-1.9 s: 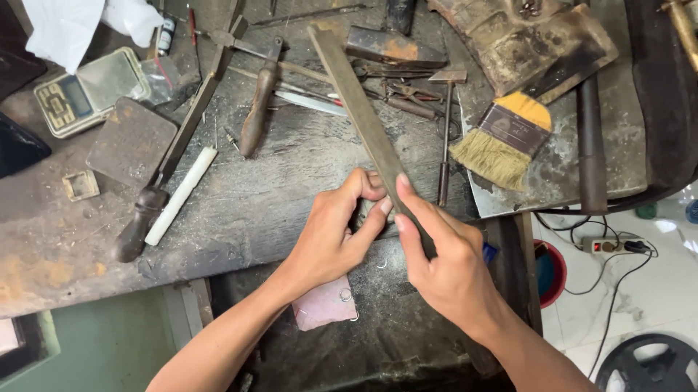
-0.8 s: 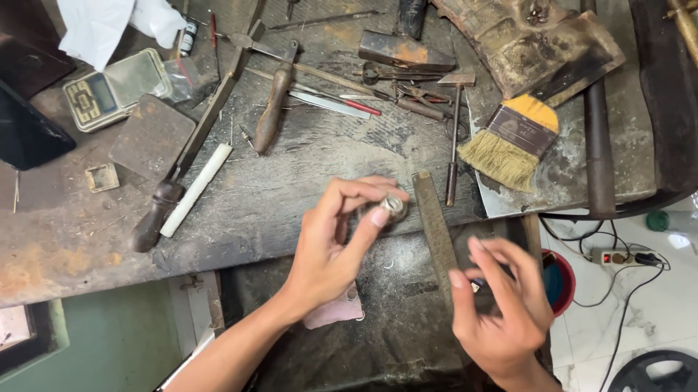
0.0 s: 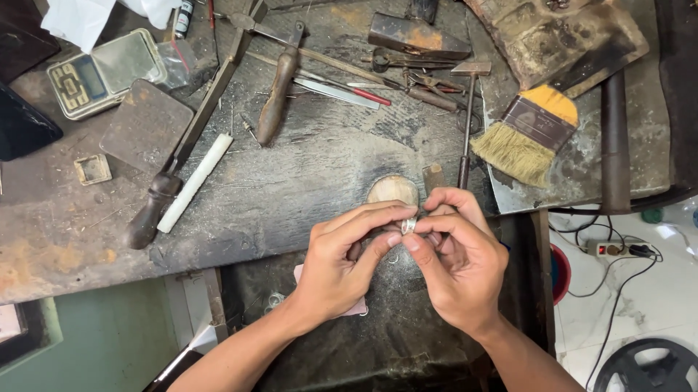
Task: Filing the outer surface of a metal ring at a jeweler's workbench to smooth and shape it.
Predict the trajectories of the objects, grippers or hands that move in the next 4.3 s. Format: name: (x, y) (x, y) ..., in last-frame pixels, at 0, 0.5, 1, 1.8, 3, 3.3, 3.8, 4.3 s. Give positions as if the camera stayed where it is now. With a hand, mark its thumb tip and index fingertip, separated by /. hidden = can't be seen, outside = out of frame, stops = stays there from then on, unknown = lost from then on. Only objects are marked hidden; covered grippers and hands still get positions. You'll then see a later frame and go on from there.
right hand: (409, 238)/(412, 231) (421, 235)/(422, 209) (413, 238)/(415, 228) (414, 237)/(427, 219) (417, 237)/(424, 224) (422, 236)/(424, 227) (421, 233)/(427, 215) (422, 234)/(428, 218)

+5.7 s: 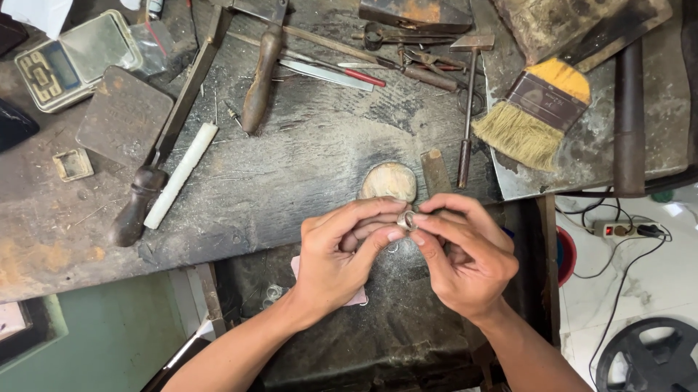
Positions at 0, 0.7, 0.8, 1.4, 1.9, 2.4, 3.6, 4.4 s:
silver metal ring: (407, 220) (419, 218) (418, 219) (408, 230) (413, 239) (412, 239) (415, 209) (413, 171)
left hand: (401, 229)/(399, 208) (401, 235)/(398, 215) (404, 233)/(402, 212) (409, 246)/(406, 222) (412, 251)/(420, 232) (411, 248)/(417, 232) (418, 226)/(412, 210) (406, 182)/(410, 160)
right hand: (415, 225)/(417, 218) (420, 227)/(422, 227) (420, 227)/(420, 227) (415, 239)/(417, 230) (413, 243)/(419, 236) (414, 238)/(415, 236) (435, 246)/(444, 244) (445, 322)/(477, 289)

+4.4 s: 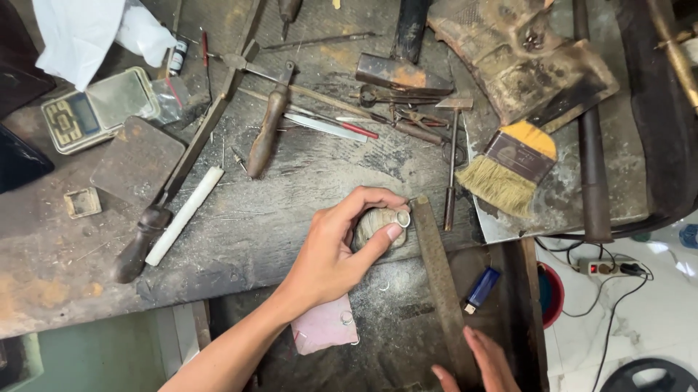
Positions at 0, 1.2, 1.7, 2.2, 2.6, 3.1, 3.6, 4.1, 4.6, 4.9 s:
long flat metal file: (444, 292) (436, 306) (409, 219) (389, 151) (439, 310) (380, 152) (439, 301) (374, 151) (443, 305) (402, 210)
left hand: (397, 228)/(400, 208) (394, 227)/(377, 231) (393, 228)/(375, 229) (394, 227)/(379, 230) stops
right hand: (436, 362)/(466, 328) (457, 383)/(449, 348) (428, 306)/(433, 273) (422, 252)/(424, 216) (463, 389)/(460, 353) (408, 247)/(410, 211) (463, 376)/(459, 341) (406, 247)/(409, 212) (466, 383)/(467, 349) (424, 296)/(431, 259)

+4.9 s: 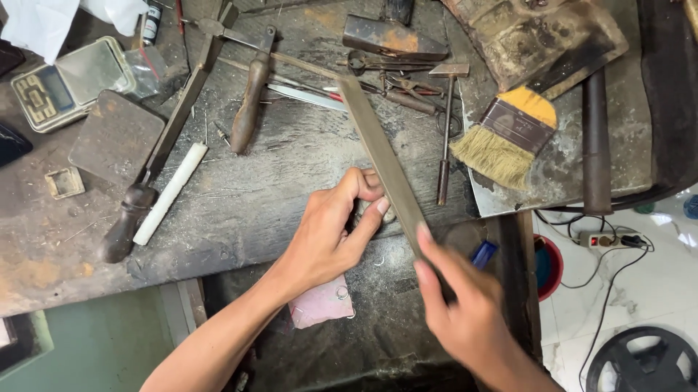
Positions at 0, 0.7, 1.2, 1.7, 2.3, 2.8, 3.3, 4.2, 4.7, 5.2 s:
long flat metal file: (395, 183) (438, 283) (372, 130) (430, 271) (413, 180) (400, 197) (436, 210) (430, 215) (380, 155) (436, 271)
right hand: (416, 270)/(423, 232) (462, 358)/(458, 324) (409, 227)/(410, 189) (451, 345)/(454, 312) (440, 280)/(443, 246) (423, 275)/(428, 236) (457, 300)/(464, 267) (453, 304)/(458, 273) (411, 246)/(414, 207) (457, 345)/(456, 314)

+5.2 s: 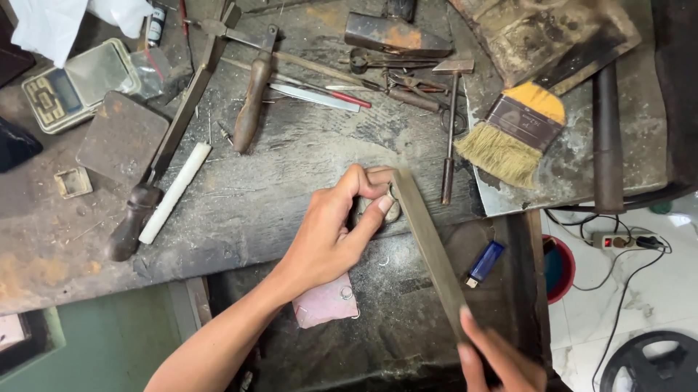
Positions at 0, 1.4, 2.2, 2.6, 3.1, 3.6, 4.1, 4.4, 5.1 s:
long flat metal file: (441, 270) (372, 135) (388, 166) (426, 207) (377, 145) (437, 277) (365, 126) (433, 222) (416, 182)
silver metal ring: (393, 192) hidden hidden (397, 193) (394, 192) (391, 192) (395, 194) (397, 195) (380, 256)
left hand: (387, 200)/(367, 208) (390, 204)/(377, 209) (389, 202)/(374, 210) (387, 203)/(370, 211) (388, 204)/(376, 210) (386, 201)/(367, 209) (389, 204)/(380, 208) (387, 203)/(380, 195) (373, 267)/(370, 253)
right hand: (462, 346)/(461, 314) (407, 228)/(407, 187) (418, 258)/(424, 219) (450, 296)/(455, 263) (410, 237)/(413, 198) (463, 348)/(460, 320) (405, 219)/(405, 179) (444, 285)/(456, 256) (396, 265)/(392, 248)

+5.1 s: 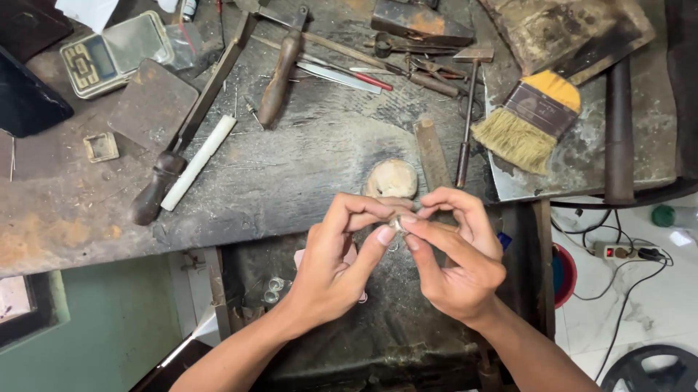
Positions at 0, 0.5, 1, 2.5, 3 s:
silver metal ring: (397, 222) (411, 220) (407, 221) (398, 223) (398, 227)
left hand: (391, 229)/(388, 217) (398, 229)/(408, 207) (396, 226)/(405, 207) (401, 235)/(403, 214) (400, 238)/(404, 217)
right hand: (412, 232)/(409, 216) (410, 231)/(415, 225) (404, 231)/(419, 209) (398, 237)/(403, 224) (400, 238)/(414, 236)

